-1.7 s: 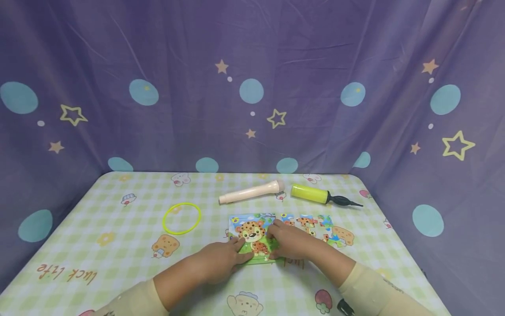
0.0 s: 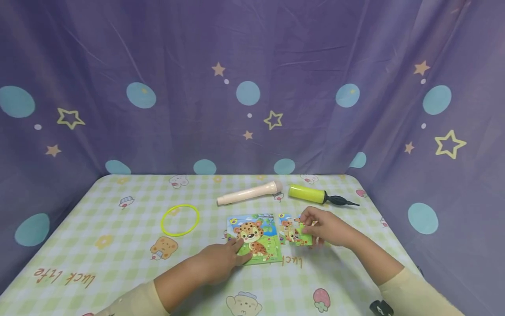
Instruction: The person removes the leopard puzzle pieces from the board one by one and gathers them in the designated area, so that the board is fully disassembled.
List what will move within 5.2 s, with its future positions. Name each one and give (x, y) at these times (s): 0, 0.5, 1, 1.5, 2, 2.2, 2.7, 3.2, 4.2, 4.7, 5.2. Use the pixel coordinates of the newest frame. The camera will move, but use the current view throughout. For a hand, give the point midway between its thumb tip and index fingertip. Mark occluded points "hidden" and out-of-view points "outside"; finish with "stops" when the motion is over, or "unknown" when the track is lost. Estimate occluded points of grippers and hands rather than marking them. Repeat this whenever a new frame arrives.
green corner puzzle piece with leopard tail: (303, 236) (335, 257) stops
puzzle piece with leopard body: (257, 254) (257, 254) (257, 254) (257, 254) (257, 254) (257, 254) (254, 253) (255, 252) (254, 250) (275, 235) (305, 250)
right hand: (295, 227) (326, 246) (330, 249) (326, 247) (271, 237) (253, 244) (251, 254) (251, 254) (251, 251) (273, 231) (301, 243)

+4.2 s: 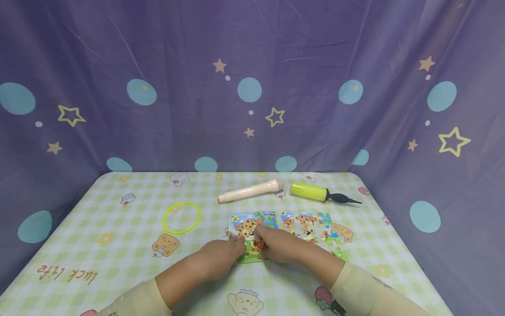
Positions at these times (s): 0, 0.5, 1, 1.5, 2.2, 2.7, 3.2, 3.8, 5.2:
puzzle piece with leopard body: (256, 248) (277, 233) (307, 248) (313, 257) (316, 258) stops
green grass corner puzzle piece: (244, 251) (244, 251) (244, 251) (244, 251) (244, 251) (244, 251) (244, 251) (240, 250) (293, 247)
left hand: (234, 262) (232, 261) (233, 261) (233, 261) (233, 261) (236, 252) (237, 238) (233, 246) (232, 246)
right hand: (252, 249) (274, 229) (303, 241) (310, 251) (308, 247) (271, 234) (242, 238) (240, 252) (289, 241)

